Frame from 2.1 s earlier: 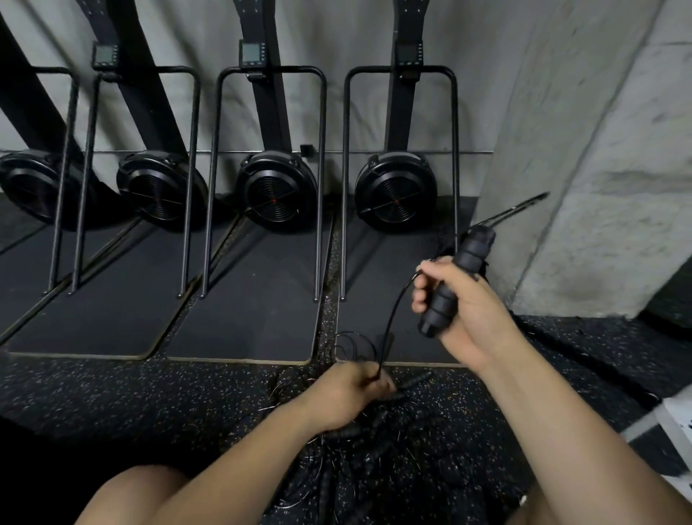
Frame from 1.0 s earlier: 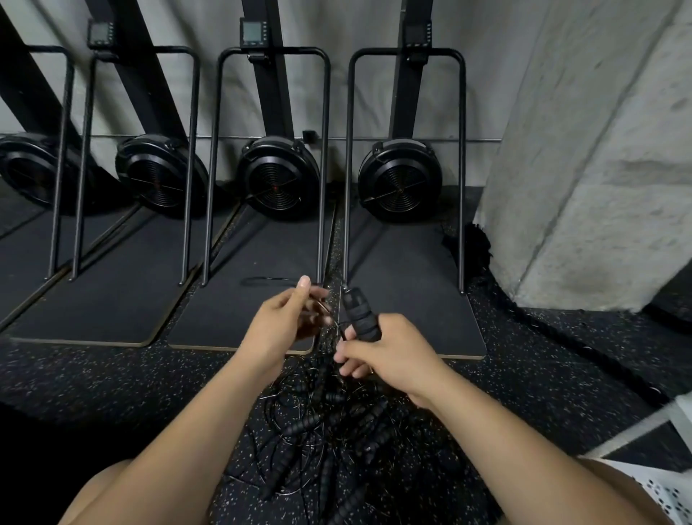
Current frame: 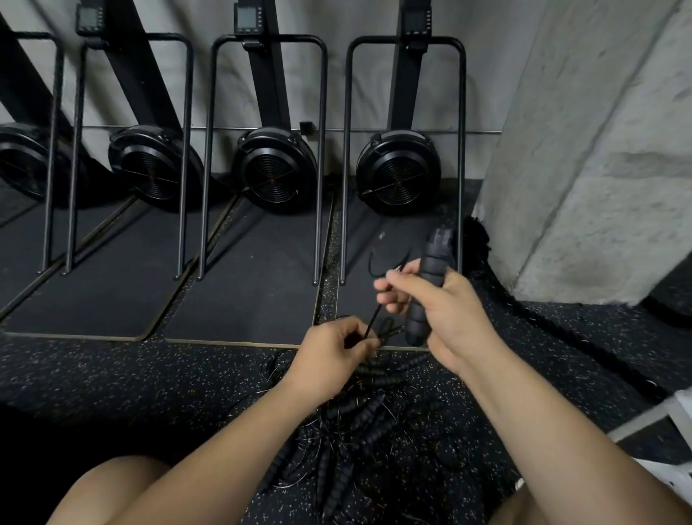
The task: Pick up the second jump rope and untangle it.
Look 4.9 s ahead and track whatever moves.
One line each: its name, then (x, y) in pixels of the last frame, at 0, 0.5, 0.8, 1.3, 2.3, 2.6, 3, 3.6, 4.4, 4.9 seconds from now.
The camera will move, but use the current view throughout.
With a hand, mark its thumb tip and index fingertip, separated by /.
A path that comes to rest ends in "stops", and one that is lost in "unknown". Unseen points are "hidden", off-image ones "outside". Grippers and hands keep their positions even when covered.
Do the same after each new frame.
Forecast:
black jump rope with foam handles: (428, 288) (441, 288) (395, 301) (446, 273) (423, 281) (469, 265) (491, 265) (455, 278) (387, 323) (388, 311)
left hand: (375, 340)/(371, 347) (362, 334)/(353, 350) (373, 326)/(371, 332) (374, 340)/(368, 346) (360, 322)/(346, 340) (344, 328)/(357, 327) (339, 334)/(346, 330) (388, 340)/(387, 334) (349, 297)/(358, 304) (327, 288)/(341, 309)
right hand: (391, 278)/(400, 274) (403, 278)/(405, 273) (368, 314)/(376, 316) (404, 266)/(413, 268) (388, 283)/(394, 289) (432, 248)/(443, 254) (456, 242)/(461, 245) (418, 260)/(424, 264) (355, 332)/(354, 323) (352, 336)/(355, 330)

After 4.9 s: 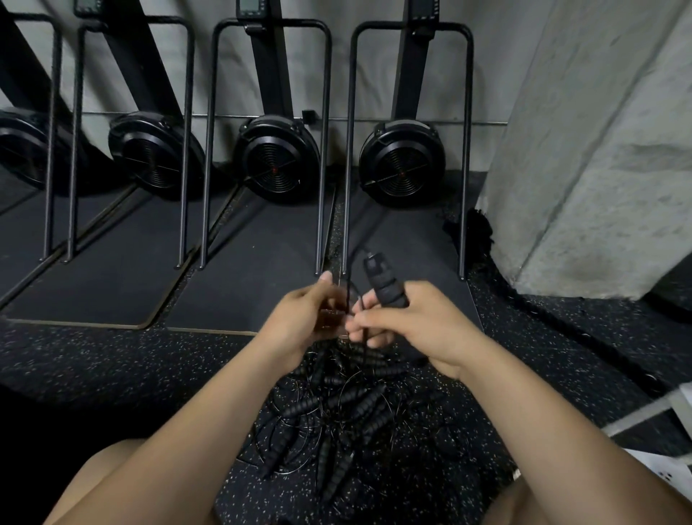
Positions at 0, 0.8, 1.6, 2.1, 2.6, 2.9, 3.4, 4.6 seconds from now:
black jump rope with foam handles: (394, 300) (449, 279) (393, 301) (452, 273) (391, 317) (385, 310) (440, 274) (391, 302)
left hand: (331, 277)/(345, 297) (393, 351)/(394, 367) (316, 275)/(330, 297) (395, 366)/(395, 373) (353, 293)/(357, 312) (323, 272)/(336, 287) (396, 362)/(402, 357) (329, 273)/(344, 295)
right hand: (357, 324)/(360, 318) (415, 272)/(416, 267) (360, 320)/(361, 316) (417, 258)/(422, 253) (369, 339)/(364, 330) (356, 334)/(361, 320) (402, 268)/(406, 255) (352, 323)/(357, 310)

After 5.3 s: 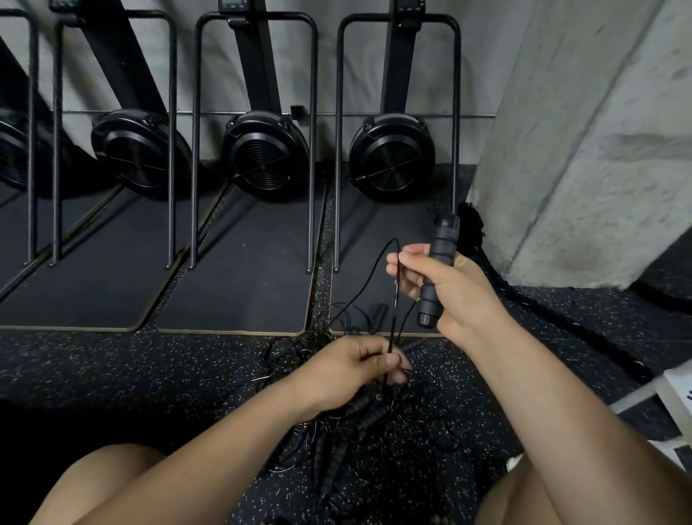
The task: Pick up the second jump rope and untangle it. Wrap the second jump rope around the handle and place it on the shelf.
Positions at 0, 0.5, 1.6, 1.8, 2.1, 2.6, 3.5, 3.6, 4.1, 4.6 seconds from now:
black jump rope with foam handles: (438, 272) (379, 313) (432, 274) (434, 273) (402, 301) (349, 338) (353, 333) (349, 345) (337, 324) (328, 310)
left hand: (394, 356)/(405, 365) (325, 280)/(340, 285) (406, 373)/(405, 365) (393, 358)/(398, 366) (362, 308)/(369, 321) (289, 258)/(301, 261) (296, 254)/(295, 252) (298, 254)/(315, 258) (300, 253)/(273, 295) (301, 269)/(308, 291)
right hand: (400, 261)/(407, 252) (350, 332)/(344, 311) (394, 259)/(401, 252) (400, 255)/(403, 250) (368, 291)/(365, 282) (322, 335)/(318, 328) (322, 331)/(323, 332) (318, 348)/(319, 353) (343, 370)/(336, 355) (334, 366)/(329, 339)

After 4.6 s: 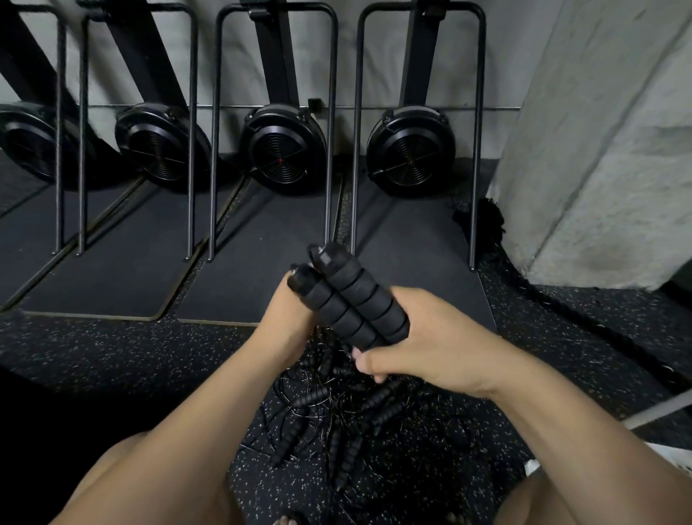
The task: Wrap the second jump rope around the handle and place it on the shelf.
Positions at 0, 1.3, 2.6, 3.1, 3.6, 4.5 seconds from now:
black jump rope with foam handles: (357, 305) (363, 354) (380, 290) (407, 285) (372, 387) (393, 318)
left hand: (329, 264)/(336, 286) (356, 315)/(341, 331) (346, 282)/(340, 311) (371, 311)/(363, 334) (380, 345)/(349, 340) (381, 321)/(364, 334)
right hand: (365, 363)/(360, 335) (405, 410)/(379, 391) (399, 344)/(370, 303) (412, 326)/(410, 292) (417, 416)/(382, 386) (404, 356)/(402, 325)

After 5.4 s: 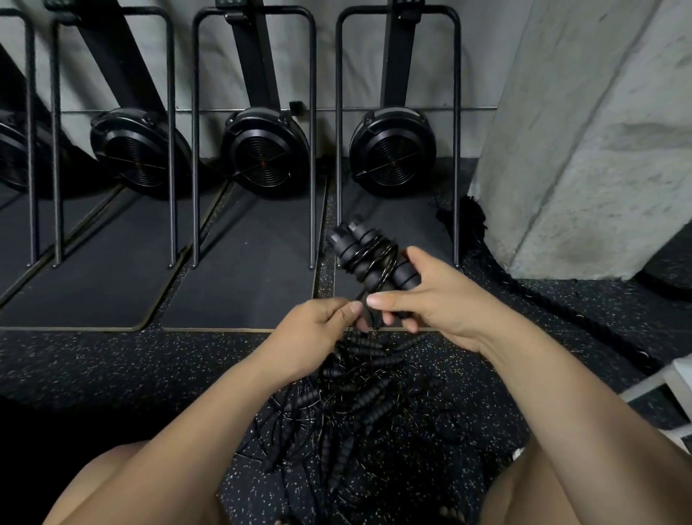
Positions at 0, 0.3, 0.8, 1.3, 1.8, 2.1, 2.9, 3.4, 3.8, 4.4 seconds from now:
black jump rope with foam handles: (373, 260) (383, 281) (355, 380) (361, 269) (387, 280) (358, 376) (352, 261) (368, 292) (388, 254) (377, 262)
left hand: (358, 304)/(363, 330) (366, 332)/(353, 348) (355, 323)/(346, 326) (343, 303)/(342, 329) (357, 320)/(347, 339) (359, 341)/(346, 343) (347, 295)/(350, 319) (344, 326)/(351, 345) (351, 308)/(363, 321) (344, 308)/(365, 309)
right hand: (370, 304)/(385, 276) (387, 321)/(401, 285) (388, 415)/(348, 361) (376, 317)/(361, 282) (390, 318)/(405, 286) (390, 409)/(368, 371) (352, 292)/(352, 289) (361, 342)/(366, 285) (362, 286)/(383, 257) (347, 296)/(381, 257)

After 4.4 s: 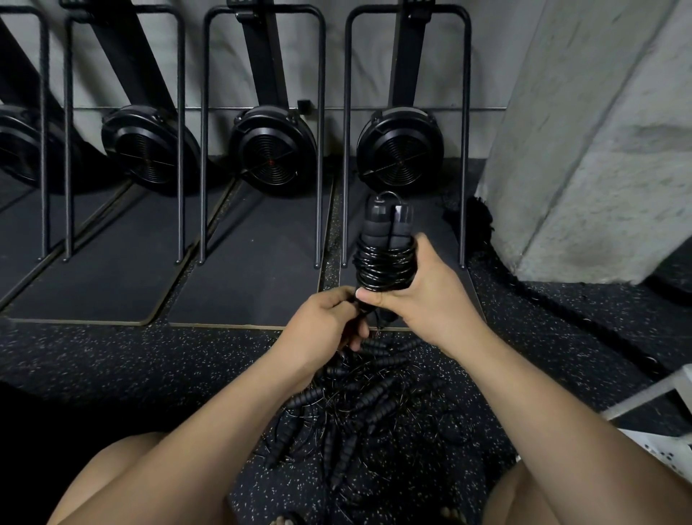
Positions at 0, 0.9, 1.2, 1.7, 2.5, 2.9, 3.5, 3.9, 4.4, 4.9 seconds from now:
black jump rope with foam handles: (385, 261) (360, 276) (371, 277) (365, 280) (371, 236) (612, 155) hidden hidden outside outside
left hand: (351, 306)/(372, 307) (318, 283)/(334, 278) (341, 267)/(345, 276) (333, 271)/(355, 269) (362, 238)/(360, 207) (631, 153)/(598, 122) unknown
right hand: (355, 294)/(389, 256) (343, 313)/(363, 270) (348, 311)/(359, 273) (363, 278)/(364, 259) (385, 254)/(386, 221) (633, 191)/(630, 149) unknown

